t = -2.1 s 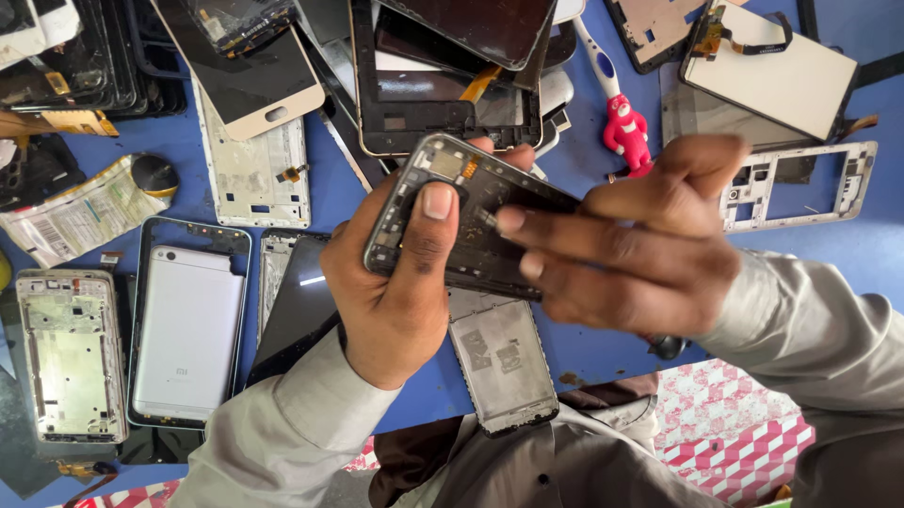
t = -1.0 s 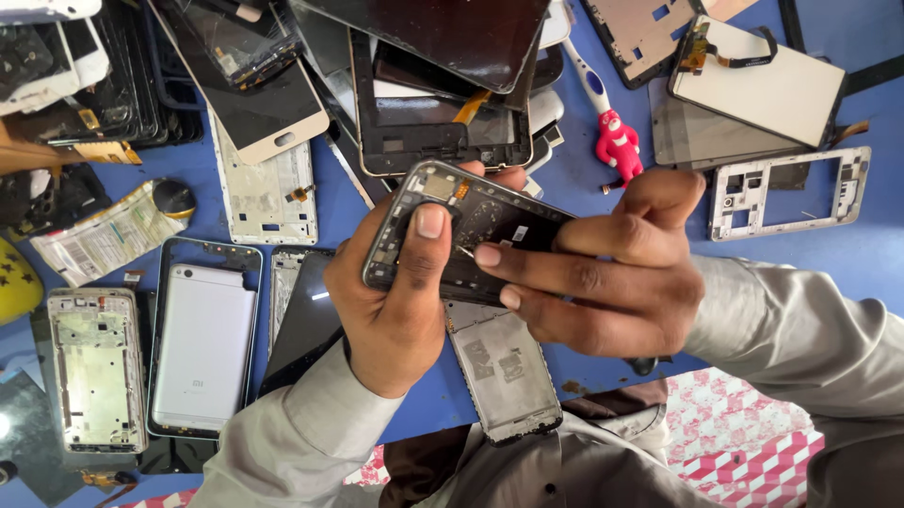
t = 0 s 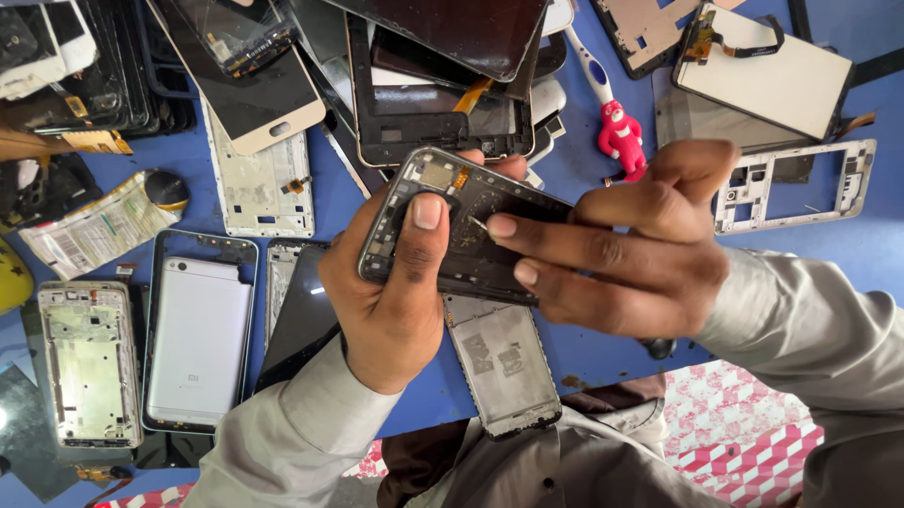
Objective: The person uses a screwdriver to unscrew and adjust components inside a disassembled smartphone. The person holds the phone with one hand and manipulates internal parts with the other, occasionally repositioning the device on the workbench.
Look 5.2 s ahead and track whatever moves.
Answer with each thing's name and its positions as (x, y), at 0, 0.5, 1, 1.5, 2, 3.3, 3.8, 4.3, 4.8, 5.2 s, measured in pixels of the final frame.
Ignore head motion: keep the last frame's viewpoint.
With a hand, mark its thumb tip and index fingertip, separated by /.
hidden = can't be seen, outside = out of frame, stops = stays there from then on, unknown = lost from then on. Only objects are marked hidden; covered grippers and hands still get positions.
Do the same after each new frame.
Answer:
dark disassembled smartphone chassis: (473, 231) (474, 232) (479, 236) (477, 232) (478, 235) (447, 232) (449, 231) (454, 235) (468, 243) (474, 239)
red and black screwdriver: (569, 285) (554, 302) (551, 311) (560, 302) (554, 301) (572, 279) (575, 282) (586, 276) (585, 280) (571, 290)
left hand: (429, 206)/(475, 180) (429, 206)/(475, 180) (432, 206)/(477, 180) (427, 201)/(472, 176) (425, 199)/(470, 171) (394, 193)/(448, 164) (400, 190)/(451, 174) (410, 196)/(460, 183) (434, 205)/(474, 172) (429, 204)/(480, 185)
right hand: (511, 256)/(518, 270) (515, 287)/(535, 291) (491, 273)/(507, 298) (518, 282)/(540, 291) (536, 286)/(543, 286) (526, 280)/(529, 265) (523, 281)/(535, 269) (531, 260)/(541, 261) (538, 272)/(565, 268) (542, 289)/(541, 276)

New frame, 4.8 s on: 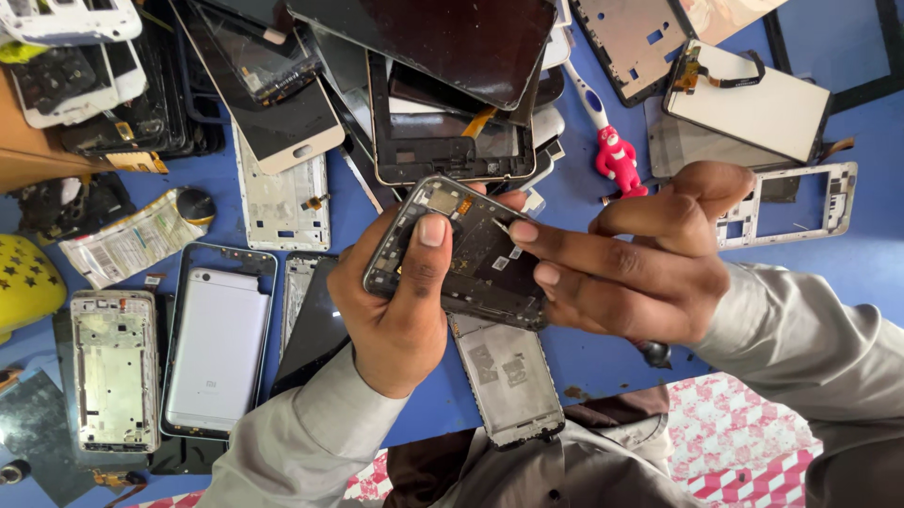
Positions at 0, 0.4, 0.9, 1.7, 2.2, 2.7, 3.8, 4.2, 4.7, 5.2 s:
dark disassembled smartphone chassis: (470, 254) (475, 250) (469, 247) (454, 244) (455, 243) (460, 244) (463, 242) (468, 242) stops
red and black screwdriver: (579, 289) (566, 299) (568, 295) (570, 294) (560, 307) (564, 309) (563, 314) (564, 315) (571, 319) (578, 310)
left hand: (440, 219)/(476, 191) (435, 218)/(481, 202) (437, 215)/(475, 201) (410, 212)/(456, 201) (408, 212)/(454, 198) (410, 214)/(460, 203) (408, 214)/(458, 203) (413, 210)/(462, 203) (418, 211)/(466, 193) (420, 211)/(471, 189)
right hand: (535, 283)/(560, 278) (540, 299)/(538, 286) (542, 295)/(542, 292) (527, 294)/(527, 277) (531, 315)/(539, 296) (523, 316)/(532, 292) (532, 300)/(545, 299) (509, 300)/(529, 302) (525, 301)/(550, 303) (540, 284)/(555, 296)

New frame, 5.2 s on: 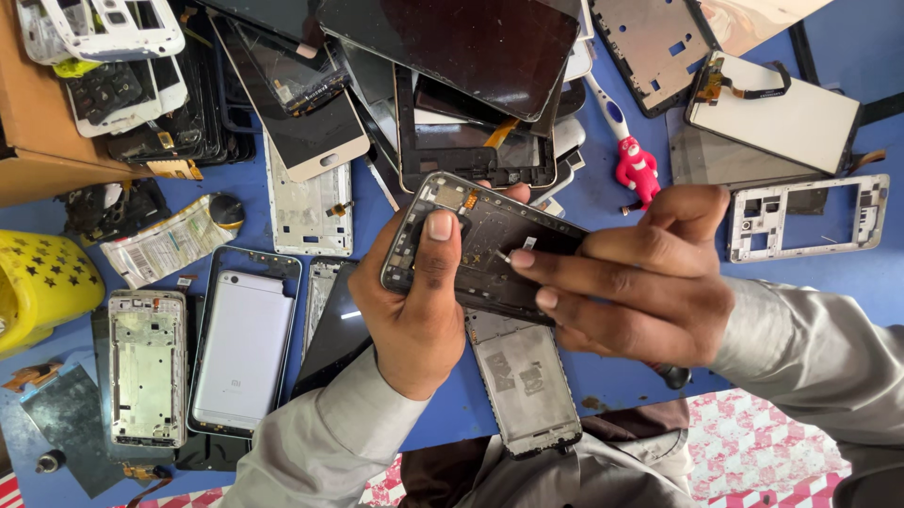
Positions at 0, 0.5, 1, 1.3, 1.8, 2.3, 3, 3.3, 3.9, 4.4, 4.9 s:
red and black screwdriver: (590, 316) (587, 314) (596, 312) (584, 320) (577, 325) (567, 327) (577, 325) (581, 319) (583, 313) (588, 310) (595, 313)
left hand: (439, 217)/(487, 196) (439, 215)/(483, 192) (439, 221)/(484, 200) (439, 225)/(479, 208) (432, 225)/(475, 214) (443, 221)/(468, 232) (441, 223)/(469, 224) (437, 221)/(466, 235) (438, 230)/(466, 227) (438, 227)/(473, 217) (441, 228)/(484, 214)
right hand: (553, 290)/(568, 302) (543, 299)/(560, 298) (559, 288)/(563, 293) (545, 306)/(559, 307) (540, 316)/(558, 312) (511, 320)/(522, 311) (542, 328)/(556, 316) (542, 320)/(558, 306) (527, 323)/(537, 298) (531, 311)/(544, 296) (543, 303)/(561, 305)

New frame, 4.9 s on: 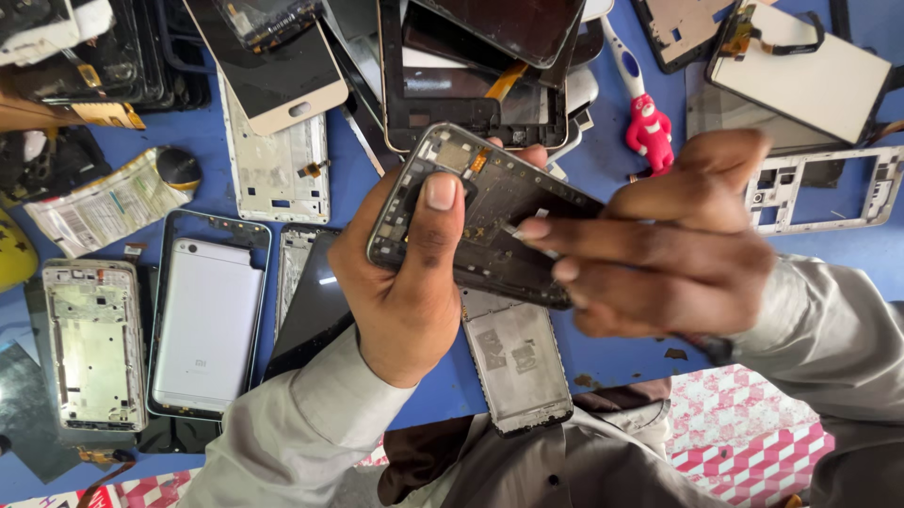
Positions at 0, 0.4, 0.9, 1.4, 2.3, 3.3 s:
dark disassembled smartphone chassis: (487, 217) (511, 230) (586, 268) outside outside outside
red and black screwdriver: (614, 291) (797, 231) (760, 208) outside outside hidden
left hand: (444, 189)/(492, 174) (440, 201)/(486, 173) (559, 281)/(550, 203) outside outside outside
right hand: (554, 278)/(577, 282) (803, 319)/(755, 137) (687, 264)/(692, 216) outside outside outside

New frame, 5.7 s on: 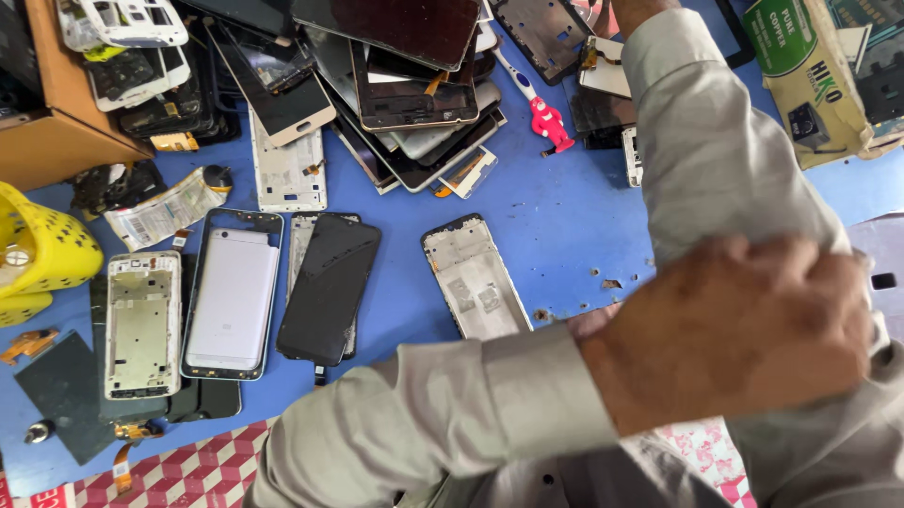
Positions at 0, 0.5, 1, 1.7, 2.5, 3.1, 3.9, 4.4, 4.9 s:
dark disassembled smartphone chassis: hidden hidden hidden (429, 143) (417, 78) (431, 91) (440, 88) (436, 93) (423, 83)
red and black screwdriver: hidden hidden hidden (506, 89) (479, 164) (475, 174) (484, 152) (495, 156) (485, 163)
left hand: (843, 315)/(802, 321) (832, 317)/(809, 304) (815, 373)/(836, 350) (348, 104)/(427, 76) (312, 94)/(422, 77) (337, 112)/(427, 96) (361, 120)/(428, 101) (348, 125)/(419, 103) (325, 117)/(407, 97)

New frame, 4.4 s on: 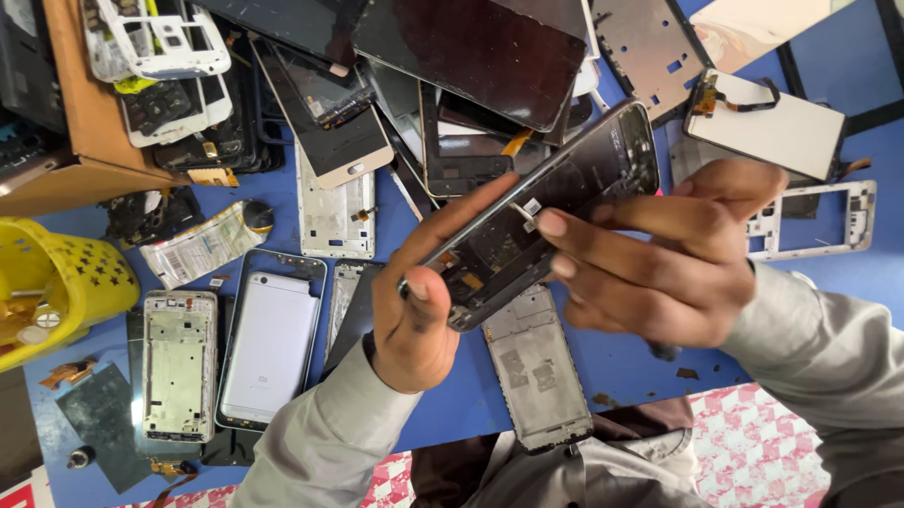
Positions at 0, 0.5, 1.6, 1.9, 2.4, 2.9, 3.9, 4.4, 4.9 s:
dark disassembled smartphone chassis: (533, 212) (516, 196) (538, 230) (539, 234) (533, 225) (527, 219) (522, 229) (521, 228) (517, 216)
red and black screwdriver: (590, 279) (578, 298) (570, 310) (549, 332) (558, 308) (557, 306) (563, 300) (567, 300) (561, 315)
left hand: (412, 288)/(498, 187) (381, 277)/(483, 177) (417, 315)/(509, 204) (414, 312)/(506, 204) (406, 298)/(496, 191) (391, 287)/(491, 184) (389, 289)/(487, 188) (384, 286)/(482, 187) (367, 284)/(469, 186)
right hand: (550, 278)/(567, 298) (545, 292)/(562, 305) (552, 302)/(559, 309) (540, 308)/(547, 304) (535, 293)/(533, 291) (537, 292)/(538, 290) (538, 285)/(540, 292) (524, 280)/(541, 289) (545, 299)/(557, 300)

